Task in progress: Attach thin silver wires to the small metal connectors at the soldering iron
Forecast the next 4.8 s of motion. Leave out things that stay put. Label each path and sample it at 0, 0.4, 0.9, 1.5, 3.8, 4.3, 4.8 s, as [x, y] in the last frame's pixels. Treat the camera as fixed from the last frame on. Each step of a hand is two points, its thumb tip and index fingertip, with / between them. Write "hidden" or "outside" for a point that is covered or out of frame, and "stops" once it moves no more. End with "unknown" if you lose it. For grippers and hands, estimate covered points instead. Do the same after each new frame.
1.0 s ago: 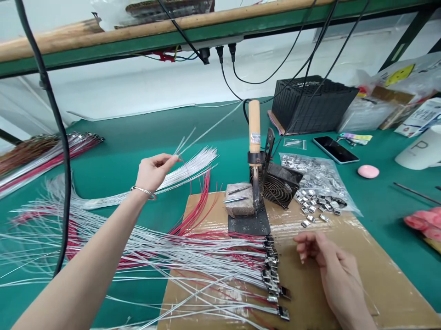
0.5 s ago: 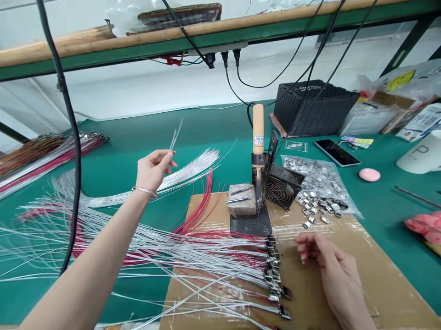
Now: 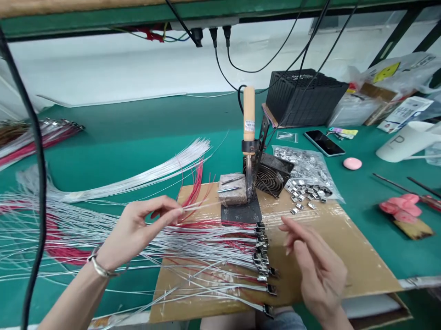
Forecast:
small bunch of white wires: [172, 213] [203, 227] [220, 231] [223, 232] hidden hidden [196, 232]
left hand: [182, 211]/[181, 217] [214, 228]/[216, 232] [229, 233]/[234, 235] [231, 234]/[237, 235] unknown
right hand: [295, 243]/[286, 220] [273, 263]/[271, 225] [251, 262]/[247, 226] [256, 262]/[250, 229] unknown

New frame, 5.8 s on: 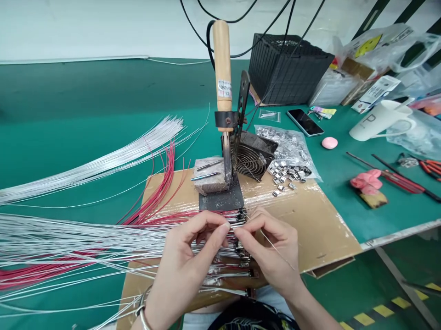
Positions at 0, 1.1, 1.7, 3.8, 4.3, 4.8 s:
small bunch of white wires: [207, 229] [211, 229] [215, 233] hidden hidden [212, 223]
left hand: [230, 226]/[232, 234] [228, 227]/[232, 230] [234, 229]/[233, 245] unknown

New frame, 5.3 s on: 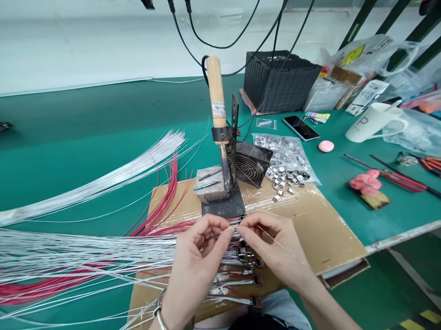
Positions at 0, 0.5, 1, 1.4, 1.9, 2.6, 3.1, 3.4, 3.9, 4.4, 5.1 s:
small bunch of white wires: [217, 232] [217, 229] [220, 232] [220, 233] [220, 233] [221, 237] [223, 238] [225, 243] [222, 236] [222, 235] [217, 234]
thin silver solder wire: [277, 242] [270, 245] [276, 247] [279, 241] [279, 246] [277, 240] [278, 237] [281, 232] [276, 234] [275, 237] [272, 237]
left hand: [234, 228]/[232, 233] [234, 224]/[231, 232] [237, 229]/[234, 238] [238, 230]/[236, 237] [237, 229]/[235, 239] [236, 234]/[237, 239] [237, 235]/[238, 242] [243, 239]/[240, 254] [237, 232]/[236, 240] [238, 231]/[238, 239] [231, 228]/[231, 232]
right hand: [238, 229]/[239, 238] [240, 227]/[239, 239] [248, 228]/[235, 226] [246, 225]/[238, 227] [242, 229]/[242, 238] [242, 228]/[238, 230] [243, 227]/[244, 235] [244, 233]/[252, 242] [241, 223]/[240, 234] [243, 223]/[243, 234] [241, 218]/[233, 223]

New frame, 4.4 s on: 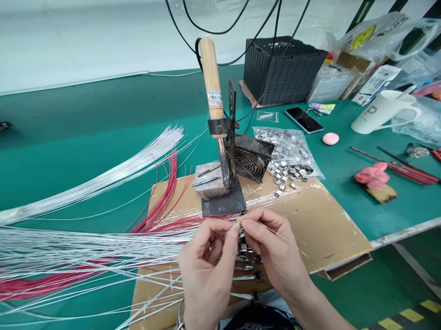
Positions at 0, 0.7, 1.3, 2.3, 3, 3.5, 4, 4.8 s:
thin silver solder wire: [277, 235] [274, 234] [273, 235] [277, 245] [279, 237] [284, 231] [281, 235] [278, 234]
left hand: [239, 228]/[238, 236] [231, 225]/[231, 229] [235, 224]/[234, 229] [234, 225]/[231, 228] [237, 229]/[235, 234] [240, 235]/[238, 241] [239, 231]/[237, 238] [238, 227]/[236, 234]
right hand: [243, 220]/[244, 232] [241, 215]/[233, 220] [239, 218]/[234, 223] [249, 225]/[237, 220] [241, 225]/[239, 228] [244, 228]/[250, 238] [242, 224]/[243, 233] [242, 223]/[243, 233]

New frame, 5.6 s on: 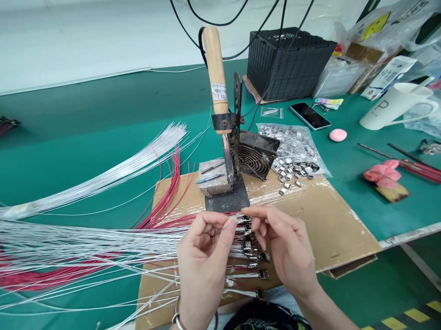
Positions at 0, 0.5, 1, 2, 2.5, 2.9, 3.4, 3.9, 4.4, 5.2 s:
thin silver solder wire: hidden hidden hidden [282, 237] [279, 239] [283, 238] [282, 239] [278, 244] [295, 241] [318, 219]
left hand: [235, 218]/[233, 225] [236, 220]/[232, 227] [234, 220]/[230, 225] [234, 226]/[232, 228] [236, 226]/[235, 228] [234, 226]/[233, 229] [237, 231]/[238, 231] [240, 219]/[234, 225] [230, 219]/[228, 218] [231, 222]/[230, 222]
right hand: [268, 212]/[245, 212] [261, 222]/[242, 216] [261, 222]/[245, 216] [246, 224]/[243, 229] [248, 221]/[247, 234] [245, 221]/[243, 232] [247, 219]/[251, 236] [246, 220]/[242, 230] [318, 202]/[278, 198] [283, 200]/[284, 199]

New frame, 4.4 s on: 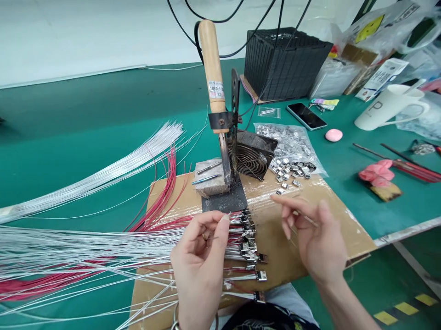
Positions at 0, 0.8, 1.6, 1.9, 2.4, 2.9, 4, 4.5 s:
thin silver solder wire: [293, 242] [315, 219] [282, 235] [277, 236] [279, 239] [283, 237] [281, 238] [284, 229]
small metal connector: [279, 192] [279, 195] [236, 219] [236, 220] [237, 222] [243, 216] [241, 219] [238, 215]
left hand: [227, 220]/[225, 219] [229, 224]/[227, 224] [230, 222]/[228, 221] [233, 223]/[230, 223] [231, 225]/[230, 225] [230, 223]/[228, 225] [238, 225]/[238, 231] [237, 219]/[234, 223]
right hand: [315, 203]/[276, 199] [280, 200]/[281, 199] [239, 219]/[235, 221] [237, 219]/[236, 226] [238, 221]/[239, 229] [245, 214]/[243, 216] [242, 215]/[241, 221] [270, 206]/[250, 200]

